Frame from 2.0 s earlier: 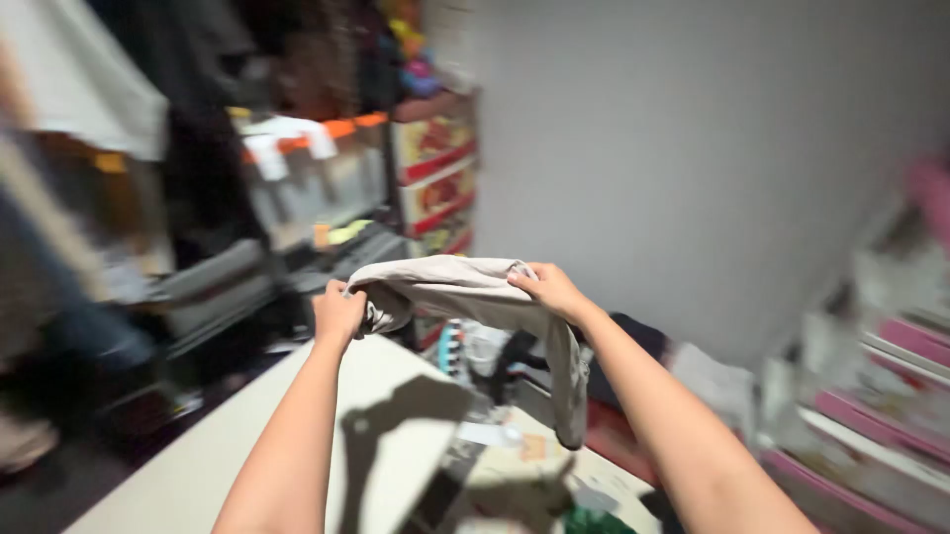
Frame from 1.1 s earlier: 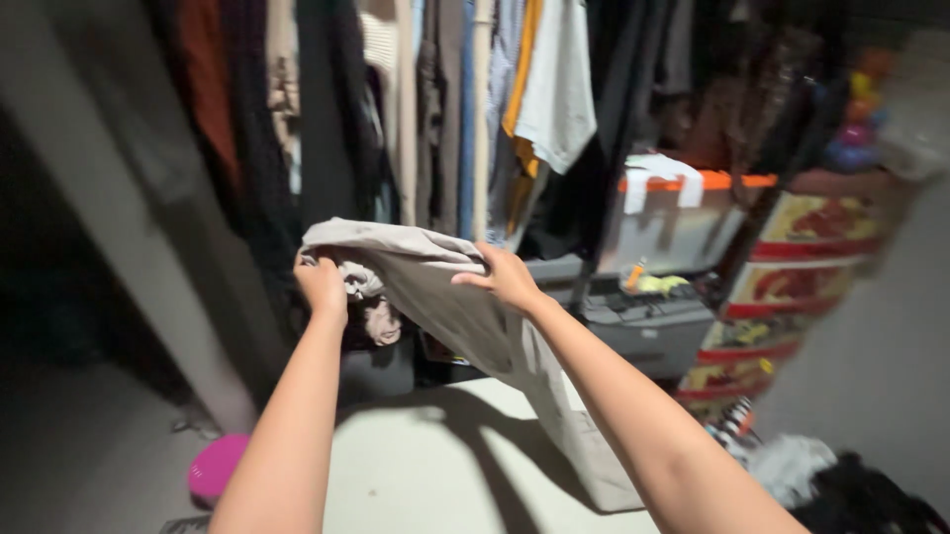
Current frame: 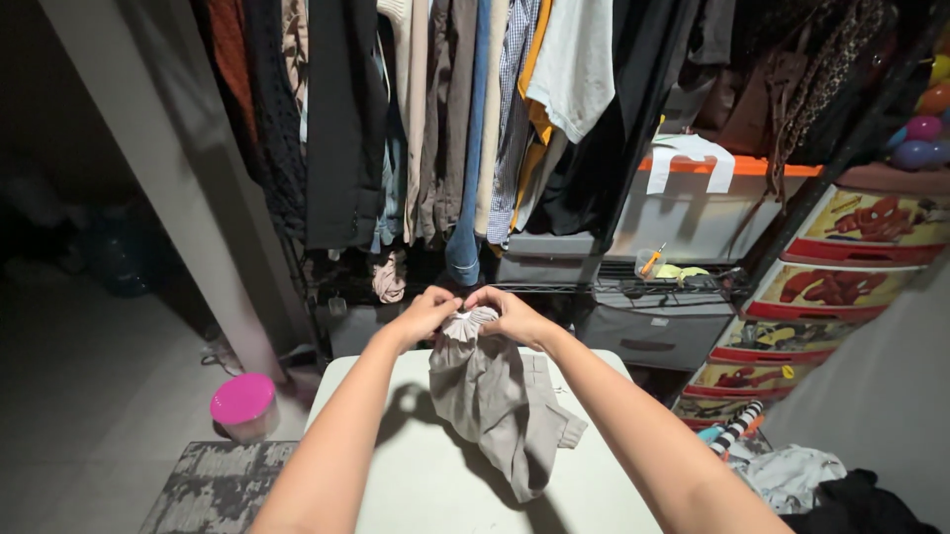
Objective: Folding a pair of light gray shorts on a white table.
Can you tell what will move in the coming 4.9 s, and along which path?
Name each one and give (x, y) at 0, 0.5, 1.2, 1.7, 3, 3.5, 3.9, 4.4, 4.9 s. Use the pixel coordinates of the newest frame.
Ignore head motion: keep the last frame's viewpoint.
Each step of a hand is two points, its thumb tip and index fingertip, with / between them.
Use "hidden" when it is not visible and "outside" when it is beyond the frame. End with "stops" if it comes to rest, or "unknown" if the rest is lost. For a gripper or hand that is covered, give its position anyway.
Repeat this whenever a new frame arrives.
left hand: (459, 305)/(452, 303) (463, 332)/(463, 321) (472, 335)/(465, 325) (453, 337)/(453, 326) (457, 324)/(454, 314) (451, 317)/(452, 304) (454, 329)/(459, 310) (449, 330)/(454, 312) (454, 333)/(458, 319)
right hand: (479, 333)/(467, 307) (472, 336)/(469, 312) (472, 306)/(470, 307) (482, 315)/(475, 314) (478, 317)/(474, 312) (476, 309)/(477, 301) (469, 325)/(460, 314) (470, 312)/(473, 311) (472, 313)/(470, 310)

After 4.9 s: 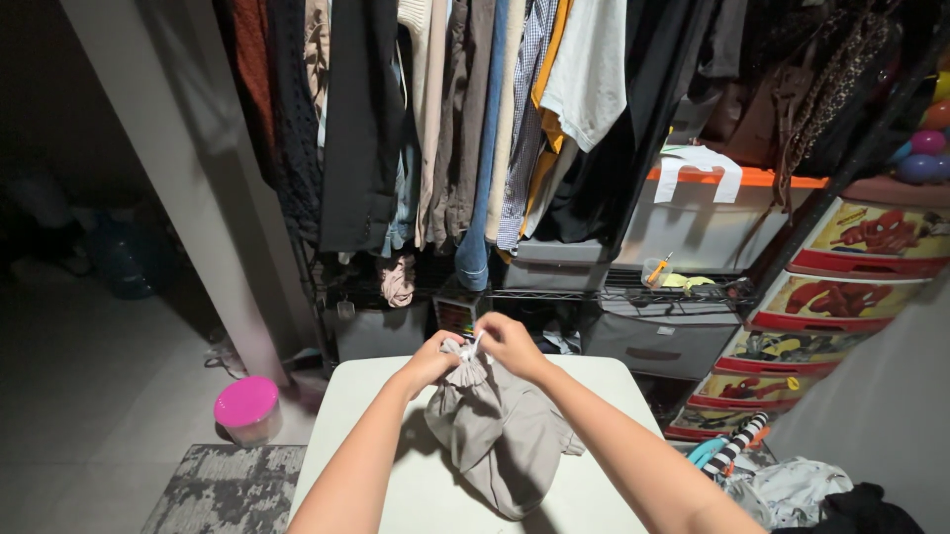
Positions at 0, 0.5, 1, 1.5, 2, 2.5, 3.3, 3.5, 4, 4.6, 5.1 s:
left hand: (459, 360)/(462, 345) (455, 361)/(450, 350) (450, 362)/(450, 349) (452, 362)/(449, 350) (449, 363)/(445, 350) (436, 364)/(433, 351) (450, 356)/(447, 336) (448, 354)/(446, 334) (451, 343)/(440, 314) (461, 356)/(459, 350) (462, 359)/(460, 352)
right hand: (479, 341)/(476, 338) (479, 345)/(483, 344) (498, 337)/(512, 351) (502, 325)/(518, 338) (515, 331)/(519, 343) (524, 302)/(533, 317) (474, 359)/(470, 345) (471, 360)/(465, 347) (467, 352)/(470, 345) (473, 364)/(482, 356) (472, 368)/(478, 361)

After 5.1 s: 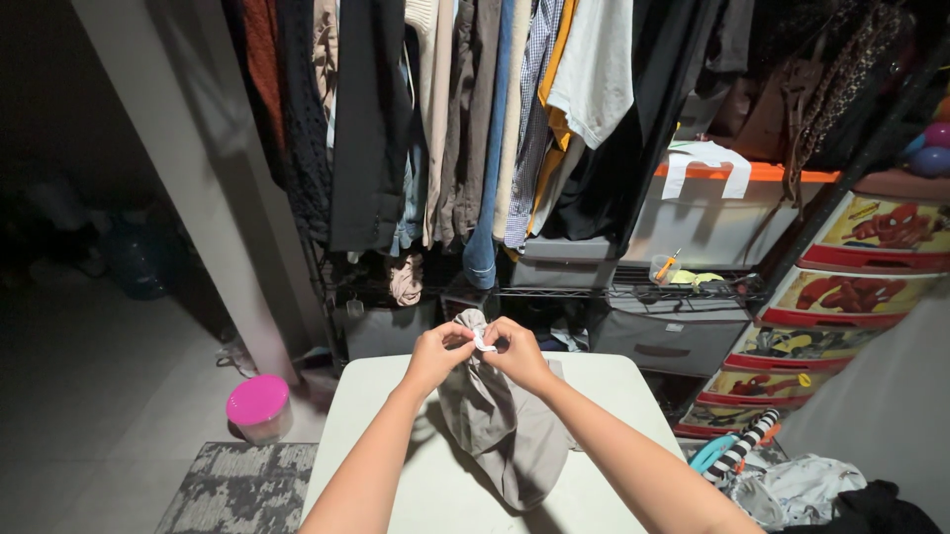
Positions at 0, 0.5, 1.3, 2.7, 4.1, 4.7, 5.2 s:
left hand: (474, 345)/(472, 338) (471, 342)/(464, 340) (477, 351)/(470, 345) (483, 354)/(473, 348) (475, 328)/(475, 327) (454, 353)/(452, 340) (455, 351)/(454, 343)
right hand: (484, 353)/(489, 346) (479, 334)/(477, 334) (475, 350)/(482, 344) (478, 354)/(484, 350) (484, 342)/(488, 332) (532, 301)/(542, 326) (565, 300)/(583, 328)

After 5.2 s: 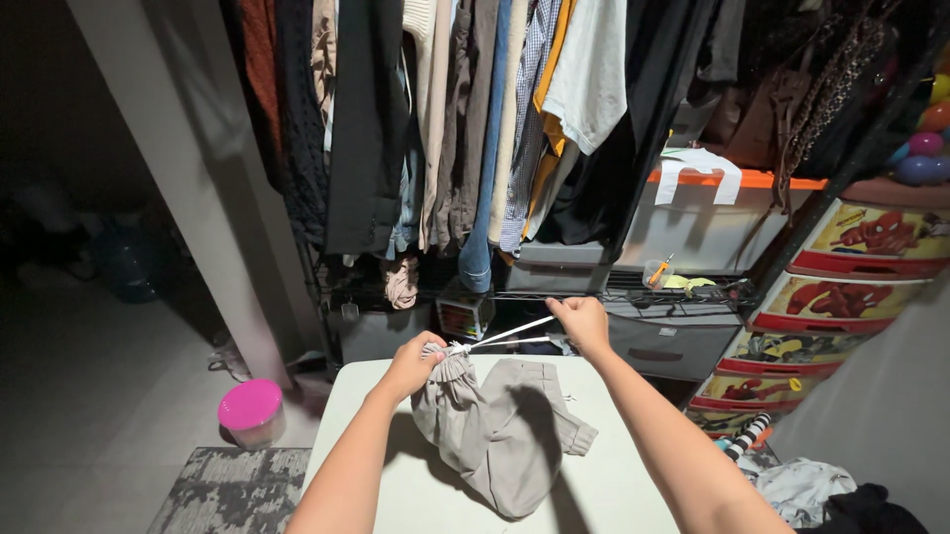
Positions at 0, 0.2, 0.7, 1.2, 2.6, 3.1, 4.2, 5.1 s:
left hand: (443, 354)/(441, 345) (446, 352)/(444, 339) (447, 350)/(446, 332) (446, 354)/(447, 336) (442, 364)/(447, 354) (443, 362)/(453, 356) (457, 363)/(455, 356) (462, 345)/(458, 338)
right hand: (550, 300)/(568, 327) (535, 323)/(552, 328) (469, 354)/(451, 343) (471, 330)/(474, 330) (495, 299)/(512, 319) (485, 334)/(489, 299) (460, 367)/(467, 354) (470, 340)/(468, 344)

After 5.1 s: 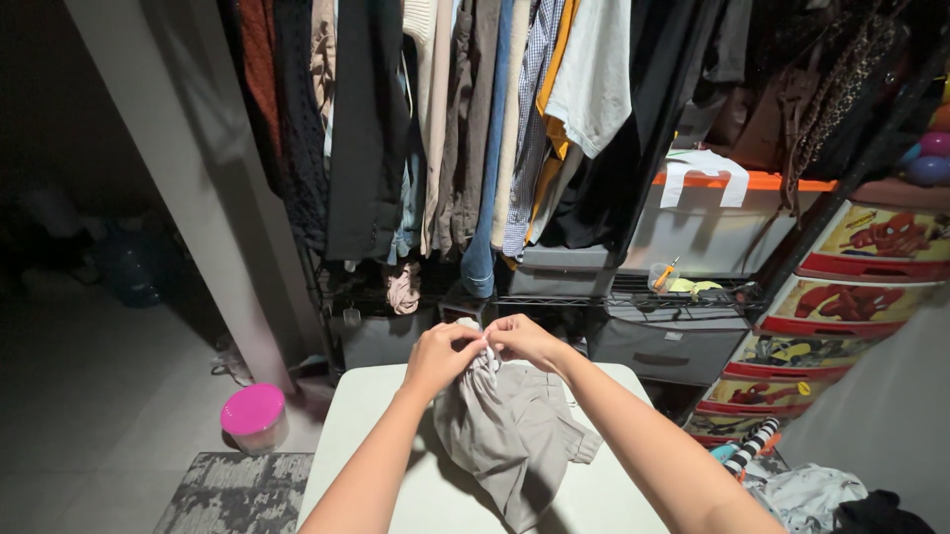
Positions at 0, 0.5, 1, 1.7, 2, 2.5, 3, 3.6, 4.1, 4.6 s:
left hand: (481, 343)/(478, 336) (490, 351)/(481, 347) (480, 334)/(479, 327) (483, 338)/(478, 329) (483, 339)/(476, 328) (473, 337)/(473, 329) (475, 334)/(472, 332) (475, 338)/(474, 334) (468, 337)/(464, 336) (463, 332)/(458, 329)
right hand: (489, 339)/(486, 342) (494, 340)/(494, 345) (491, 330)/(493, 339) (487, 327)/(485, 337) (486, 329)/(479, 337) (486, 339)/(476, 323) (487, 334)/(490, 327) (483, 341)/(478, 330) (498, 320)/(496, 332) (493, 347)/(496, 328)

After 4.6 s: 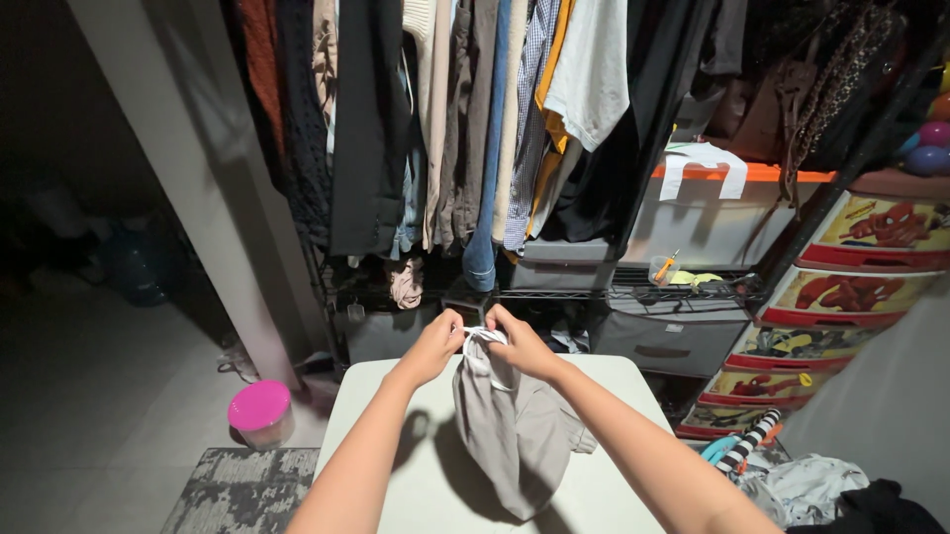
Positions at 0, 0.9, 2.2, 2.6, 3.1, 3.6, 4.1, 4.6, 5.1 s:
left hand: (462, 332)/(457, 330) (473, 336)/(474, 337) (476, 341)/(470, 340) (475, 339)/(476, 341) (480, 350)/(475, 347) (483, 342)/(474, 335) stops
right hand: (492, 347)/(495, 328) (481, 345)/(484, 340) (481, 347)/(489, 339) (486, 346)/(495, 343) (484, 347)/(488, 351) (483, 345)/(490, 344) stops

